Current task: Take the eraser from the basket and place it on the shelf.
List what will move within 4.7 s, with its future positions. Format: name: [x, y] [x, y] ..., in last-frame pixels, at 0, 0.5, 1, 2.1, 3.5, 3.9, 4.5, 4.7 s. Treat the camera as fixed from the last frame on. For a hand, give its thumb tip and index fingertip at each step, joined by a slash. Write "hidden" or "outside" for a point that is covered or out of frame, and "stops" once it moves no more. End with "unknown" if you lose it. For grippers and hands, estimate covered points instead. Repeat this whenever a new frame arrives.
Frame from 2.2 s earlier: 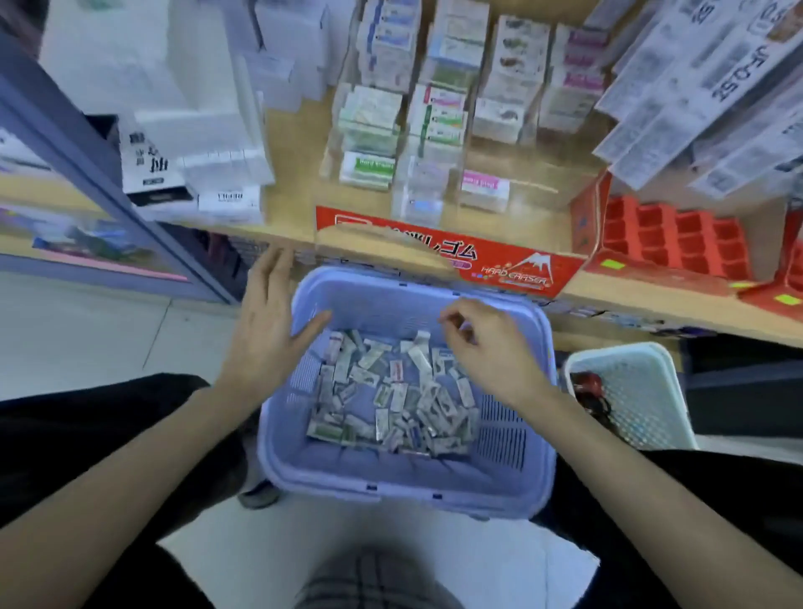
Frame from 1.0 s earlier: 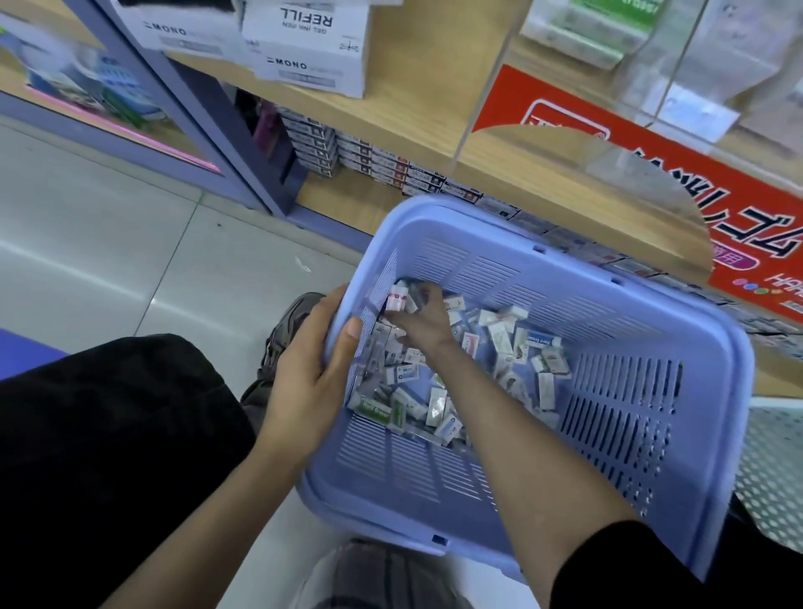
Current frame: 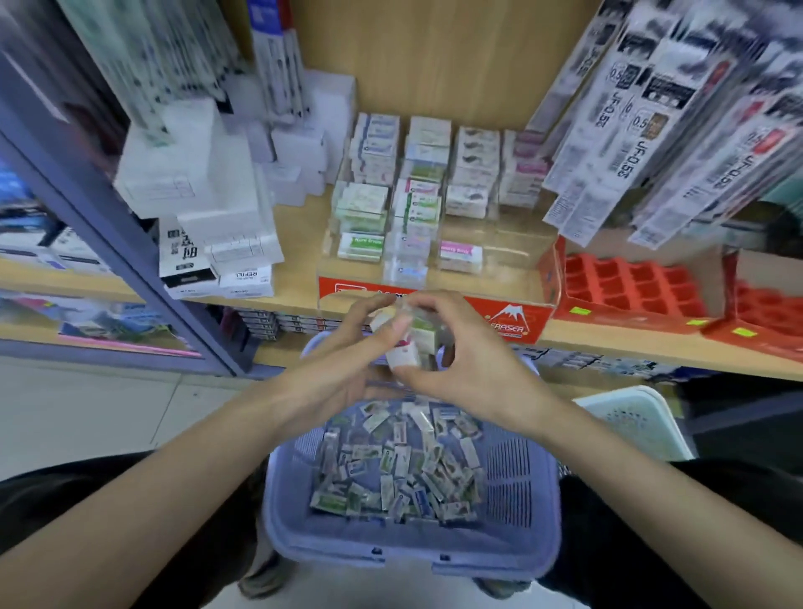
translucent eraser with green label: hidden [428, 273] [457, 258] [394, 241] [389, 248] stops
translucent eraser with blue label: [408, 272] [408, 272] [408, 272] hidden hidden hidden [424, 235] [413, 267]
pale green illustrated eraser: hidden [395, 305] [363, 285] [311, 252] [322, 250] stops
white and pale blue illustrated eraser: hidden [424, 344] [402, 317] [341, 280] [352, 278] stops
white eraser with pink stripe and swoosh: [403, 350] [387, 341] [363, 326] [302, 293] [312, 293] stops
left hand: [414, 315]/[410, 299] [418, 296]/[409, 295] [395, 280]/[384, 279] [329, 247]/[316, 249] [342, 246]/[328, 249] stops
right hand: [393, 369]/[395, 306] [425, 312]/[417, 288] [446, 288]/[462, 268] [405, 273]/[417, 263] [429, 256]/[426, 244] [425, 278]/[415, 276] [432, 225]/[423, 223] [408, 253]/[404, 247]

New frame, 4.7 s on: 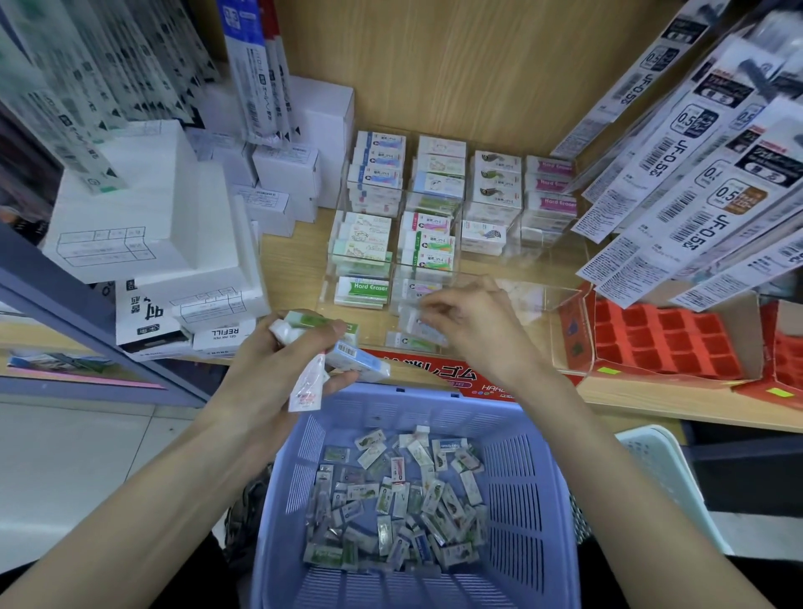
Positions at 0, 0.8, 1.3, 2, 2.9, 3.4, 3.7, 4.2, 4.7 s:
translucent eraser with blue label: [425, 328] [418, 335] [413, 340] stops
pale green illustrated eraser: [321, 326] [317, 323] [325, 321] [353, 316] [449, 353] [372, 226] stops
white and pale blue illustrated eraser: [359, 360] [358, 357] [365, 354] [404, 345] [507, 365] [417, 227] [407, 240] [444, 297] [437, 317]
white eraser with pink stripe and swoosh: [307, 383] [304, 378] [310, 379] [333, 383] [372, 418] [301, 347] [305, 350] [349, 339] [354, 355]
pink Hard Eraser: [285, 331] [280, 329] [287, 328] [310, 323] [366, 361] [262, 301] [265, 306] [323, 330] [338, 310]
left hand: [347, 324]/[325, 322] [342, 322]/[324, 322] [346, 322]/[330, 319] [385, 334]/[358, 287] [432, 378]/[423, 341] [318, 274]/[306, 300] [316, 271]/[298, 314] [355, 291]/[356, 299] [404, 316]/[387, 306]
right hand: [419, 309]/[413, 298] [407, 311]/[408, 318] [436, 311]/[410, 302] [409, 363]/[419, 314] [471, 384]/[475, 352] [380, 233]/[388, 215] [377, 243]/[367, 233] [424, 320]/[416, 265] [426, 348]/[426, 302]

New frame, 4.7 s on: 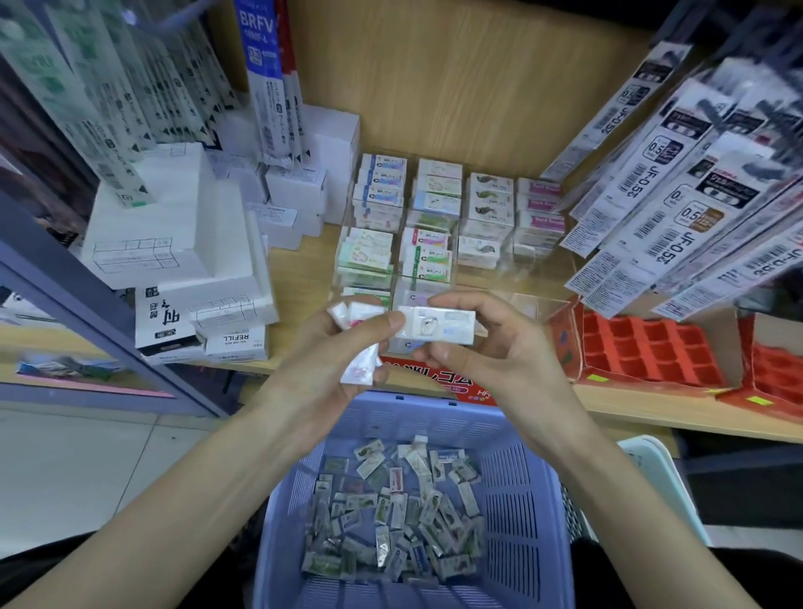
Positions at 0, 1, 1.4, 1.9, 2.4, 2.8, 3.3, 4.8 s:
white and pale blue illustrated eraser: [437, 325] [437, 206] stops
white eraser with pink stripe and swoosh: [361, 357] [311, 319] [354, 314] [450, 307] [470, 330] [434, 264] [430, 237] [427, 238]
pink Hard Eraser: [348, 315] [285, 288] [330, 298] [412, 312] [414, 337] [369, 296] [381, 287] [478, 338]
left hand: [407, 321]/[392, 312] [333, 271]/[325, 284] [311, 250]/[373, 276] [407, 300]/[429, 293] [424, 314]/[430, 312] [394, 269]/[391, 272] [364, 276]/[380, 270] [474, 329]/[468, 320]
right hand: [427, 350]/[427, 309] [397, 241]/[369, 229] [358, 309]/[366, 281] [470, 310]/[459, 294] [493, 330]/[479, 320] [446, 283]/[446, 250] [450, 239]/[448, 225] [478, 361]/[489, 334]

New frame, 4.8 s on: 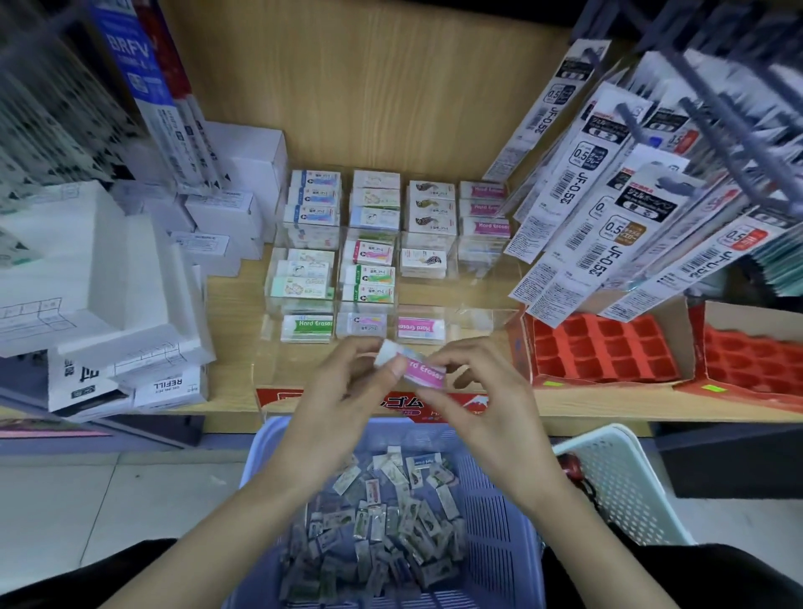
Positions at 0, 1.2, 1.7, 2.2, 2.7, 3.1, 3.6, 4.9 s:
pink Hard Eraser: [412, 367] [422, 321] stops
left hand: [402, 362]/[403, 347] [371, 375]/[366, 361] [344, 391]/[351, 389] [261, 493]/[255, 460] [266, 517]/[236, 479] [262, 518]/[232, 478] [261, 518]/[231, 480] [362, 474]/[386, 456]
right hand: [414, 391]/[421, 363] [427, 349]/[452, 338] [409, 368]/[411, 360] [391, 519]/[383, 508] [404, 547]/[423, 500] [367, 573]/[388, 516] [383, 553]/[386, 522] [394, 498]/[381, 437]

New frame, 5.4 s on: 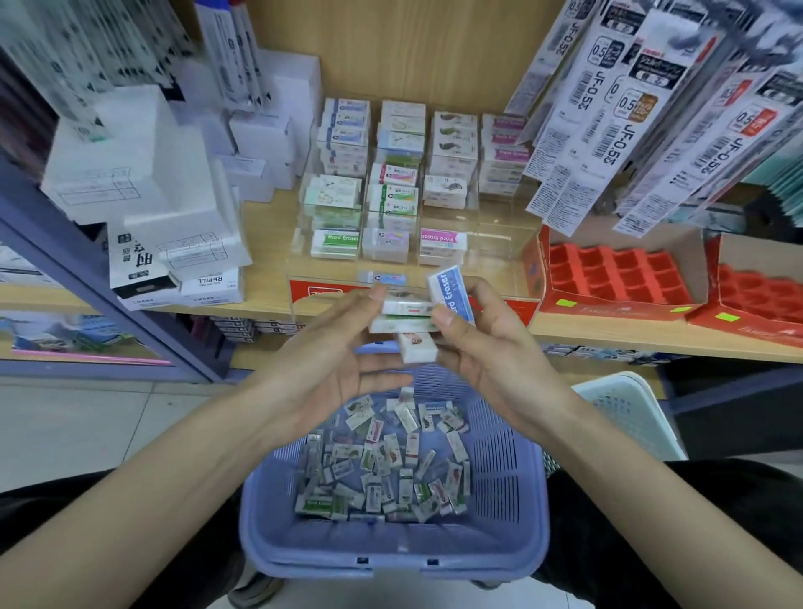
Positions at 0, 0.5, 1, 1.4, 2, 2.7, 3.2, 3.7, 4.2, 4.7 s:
blue Hard Eraser: [452, 298] [412, 308] [447, 289] [430, 277] [316, 258] [319, 250] [297, 223] hidden hidden hidden
white eraser with dark brown picture: [406, 305] [382, 317] [364, 309] [328, 277] [232, 269] [269, 257] [307, 252] [355, 233] [410, 213] [451, 196]
green Hard Eraser: [401, 324] [383, 324] [366, 324] [332, 294] [239, 286] [276, 273] [299, 268] [332, 259] [371, 221] [370, 203]
white eraser with orange picture: [417, 347] [399, 351] [364, 344] [331, 314] [239, 304] [273, 291] [284, 282] [316, 279] [345, 229] [351, 207]
left hand: [389, 290]/[411, 295] [382, 308]/[400, 308] [363, 297]/[371, 301] [326, 267]/[334, 271] [235, 263]/[241, 265] [269, 245]/[279, 251] [271, 214]/[319, 238] [319, 238]/[339, 212] [381, 220]/[377, 210] [377, 202]/[370, 193]
right hand: [434, 311]/[422, 290] [405, 325]/[411, 320] [445, 296]/[455, 267] [436, 297]/[442, 264] [307, 259]/[333, 247] [341, 247]/[345, 243] [340, 274]/[334, 253] [364, 250]/[368, 229] [414, 233]/[424, 208] [457, 206]/[466, 188]

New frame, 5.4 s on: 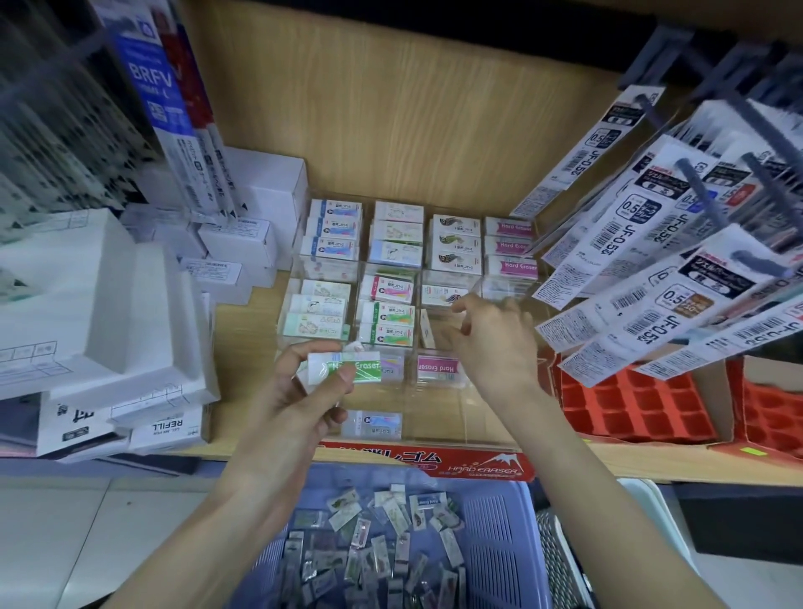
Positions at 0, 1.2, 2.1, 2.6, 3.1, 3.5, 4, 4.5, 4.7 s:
white eraser with dark brown picture: [429, 329] [442, 312] [443, 326] [447, 294] stops
green Hard Eraser: [344, 368] [337, 370] [343, 368] [351, 368] [363, 368] [406, 366] [321, 382] [318, 367] [310, 347]
white eraser with orange picture: [325, 373] [320, 374] [326, 371] [334, 370] [324, 381] [364, 386] [232, 376] [228, 383] [243, 380]
left hand: [355, 374]/[349, 347] [347, 374]/[340, 347] [354, 375]/[349, 349] [361, 373]/[356, 347] [376, 378]/[371, 348] [350, 354]/[381, 353] [236, 371]/[241, 354] [232, 377]/[239, 357] [212, 363]/[255, 352]
right hand: [449, 318]/[456, 297] [445, 324]/[445, 291] [443, 329]/[457, 308] [453, 301]/[468, 286] [428, 325]/[424, 309] [419, 383]/[420, 349] [327, 401]/[324, 384] [350, 382]/[343, 372] [316, 358]/[315, 335]

